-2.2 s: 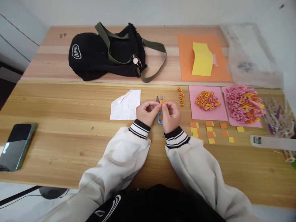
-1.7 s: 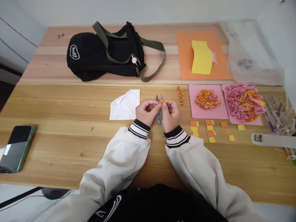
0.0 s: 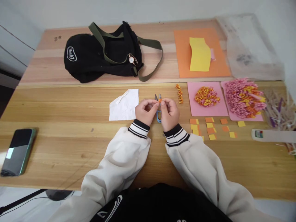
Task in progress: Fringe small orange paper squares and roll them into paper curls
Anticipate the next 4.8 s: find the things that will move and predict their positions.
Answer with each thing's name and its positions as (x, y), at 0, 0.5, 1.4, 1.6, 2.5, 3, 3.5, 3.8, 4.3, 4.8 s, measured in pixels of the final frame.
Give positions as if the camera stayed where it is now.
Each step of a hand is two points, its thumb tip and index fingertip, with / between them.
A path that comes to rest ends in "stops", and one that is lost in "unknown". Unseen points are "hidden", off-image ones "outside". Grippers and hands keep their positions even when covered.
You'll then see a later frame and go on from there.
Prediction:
small orange and yellow paper piece: (160, 101) (160, 101) (160, 104) (160, 103) (162, 118) (164, 118) stops
left hand: (159, 103)/(158, 103) (159, 103)/(157, 104) (159, 106)/(157, 107) (160, 106)/(158, 106) (161, 120)/(158, 119) (163, 120)/(159, 120) stops
right hand: (163, 101)/(161, 103) (162, 102)/(161, 103) (161, 104)/(162, 105) (160, 103)/(163, 107) (164, 118)/(164, 122) (167, 118)/(166, 121) stops

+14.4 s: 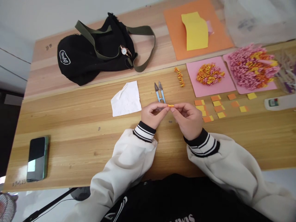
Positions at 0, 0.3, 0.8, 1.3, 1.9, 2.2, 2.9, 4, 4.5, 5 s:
left hand: (173, 108)/(169, 107) (172, 108)/(169, 107) (168, 105)/(165, 105) (169, 106)/(169, 105) (168, 105)/(170, 104) (168, 105)/(167, 105) (169, 107)/(168, 108) (170, 108)/(171, 107) (168, 105)/(169, 105) (167, 104)/(165, 104)
right hand: (171, 108)/(172, 109) (171, 108)/(172, 108) (171, 108)/(169, 107) (170, 109)/(167, 104) (170, 107)/(168, 103) (170, 107)/(169, 105) (171, 106)/(172, 106) (172, 106)/(171, 105) (170, 107)/(167, 103) (168, 109)/(164, 102)

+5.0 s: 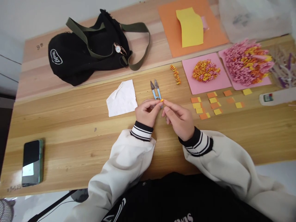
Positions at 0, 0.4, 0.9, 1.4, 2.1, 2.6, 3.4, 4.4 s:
small orange and yellow paper piece: (162, 101) (164, 103) (165, 103) (168, 103) (167, 103) stops
left hand: (163, 103)/(161, 102) (167, 104)/(162, 104) (167, 105)/(165, 105) (168, 108)/(170, 105) (167, 107)/(170, 100) (167, 106)/(169, 102) (167, 106)/(165, 101) (168, 105)/(164, 106)
right hand: (164, 107)/(160, 101) (166, 106)/(163, 105) (167, 106)/(165, 105) (170, 105)/(168, 104) (169, 105)/(166, 105) stops

